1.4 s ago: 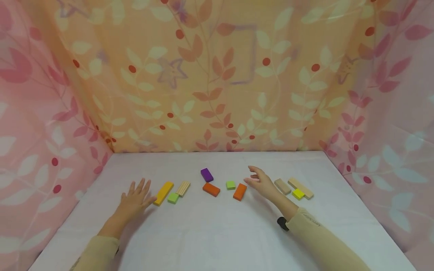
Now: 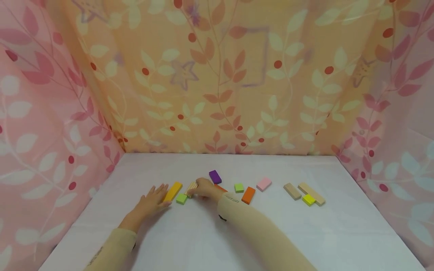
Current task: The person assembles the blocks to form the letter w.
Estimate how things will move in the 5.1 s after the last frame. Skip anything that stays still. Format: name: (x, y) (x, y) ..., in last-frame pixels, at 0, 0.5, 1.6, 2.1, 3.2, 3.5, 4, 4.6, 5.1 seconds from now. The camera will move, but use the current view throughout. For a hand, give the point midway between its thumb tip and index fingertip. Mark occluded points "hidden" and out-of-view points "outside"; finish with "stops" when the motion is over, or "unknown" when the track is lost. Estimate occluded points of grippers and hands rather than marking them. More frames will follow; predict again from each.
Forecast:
long yellow block: (173, 193) (173, 193) (173, 193) (173, 192) (170, 198) (180, 211) (194, 216) (203, 211) (203, 210)

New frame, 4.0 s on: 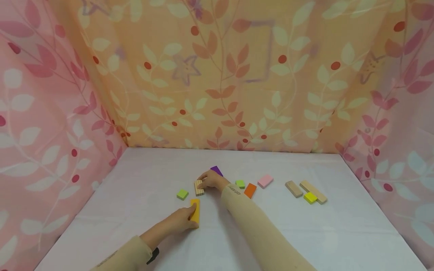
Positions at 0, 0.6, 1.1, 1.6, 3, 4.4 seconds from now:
long yellow block: (195, 212) (203, 207) stops
small green square block: (182, 194) (182, 194) (182, 194) (182, 194) (183, 194) (216, 223)
left hand: (196, 217) (203, 211) (204, 210) (203, 210) (193, 217) (200, 197)
right hand: (197, 186) (196, 186) (195, 186) (195, 186) (182, 195) (215, 224)

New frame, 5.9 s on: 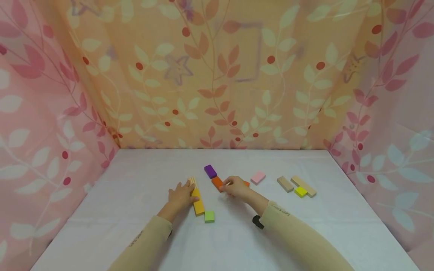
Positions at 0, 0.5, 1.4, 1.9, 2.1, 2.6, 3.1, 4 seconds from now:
dark orange block: (218, 183) (218, 183) (216, 200) (215, 200) (217, 191) (220, 197) (219, 201) (218, 203)
right hand: (220, 189) (219, 185) (223, 192) (218, 200) (219, 193) (217, 195) (215, 200) (218, 179)

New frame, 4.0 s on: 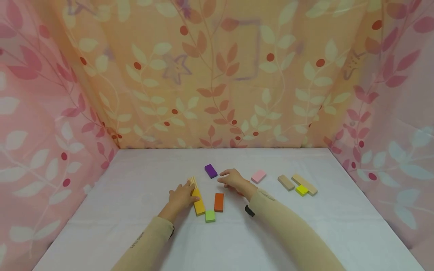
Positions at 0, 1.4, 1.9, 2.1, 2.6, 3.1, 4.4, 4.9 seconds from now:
purple block: (211, 171) (212, 171) (221, 173) (219, 178) (219, 184) stops
right hand: (218, 179) (215, 175) (223, 169) (221, 174) (216, 181) (217, 184) (237, 173) (232, 178)

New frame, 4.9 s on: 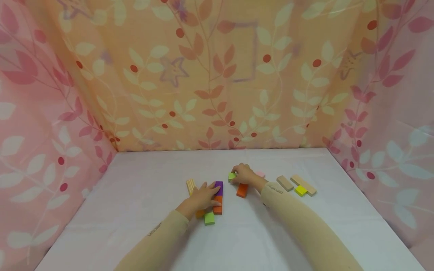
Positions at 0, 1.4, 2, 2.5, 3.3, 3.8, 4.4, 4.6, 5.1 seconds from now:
right hand: (231, 179) (225, 181) (241, 183) (243, 192) (243, 194) (240, 190) (242, 186) (249, 180) (256, 179)

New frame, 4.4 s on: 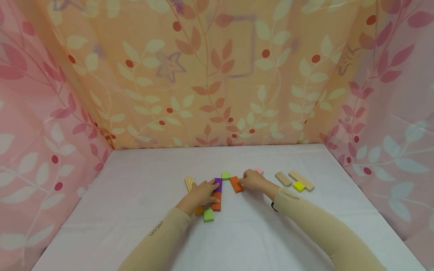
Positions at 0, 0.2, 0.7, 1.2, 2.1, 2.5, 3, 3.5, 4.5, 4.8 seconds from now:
pink block: (259, 171) (258, 172) (254, 175) (254, 177) (253, 195) (247, 203) (245, 203) (243, 199) hidden hidden
right hand: (240, 183) (247, 177) (254, 175) (256, 179) (252, 194) (246, 201) (243, 205) (242, 201) unknown

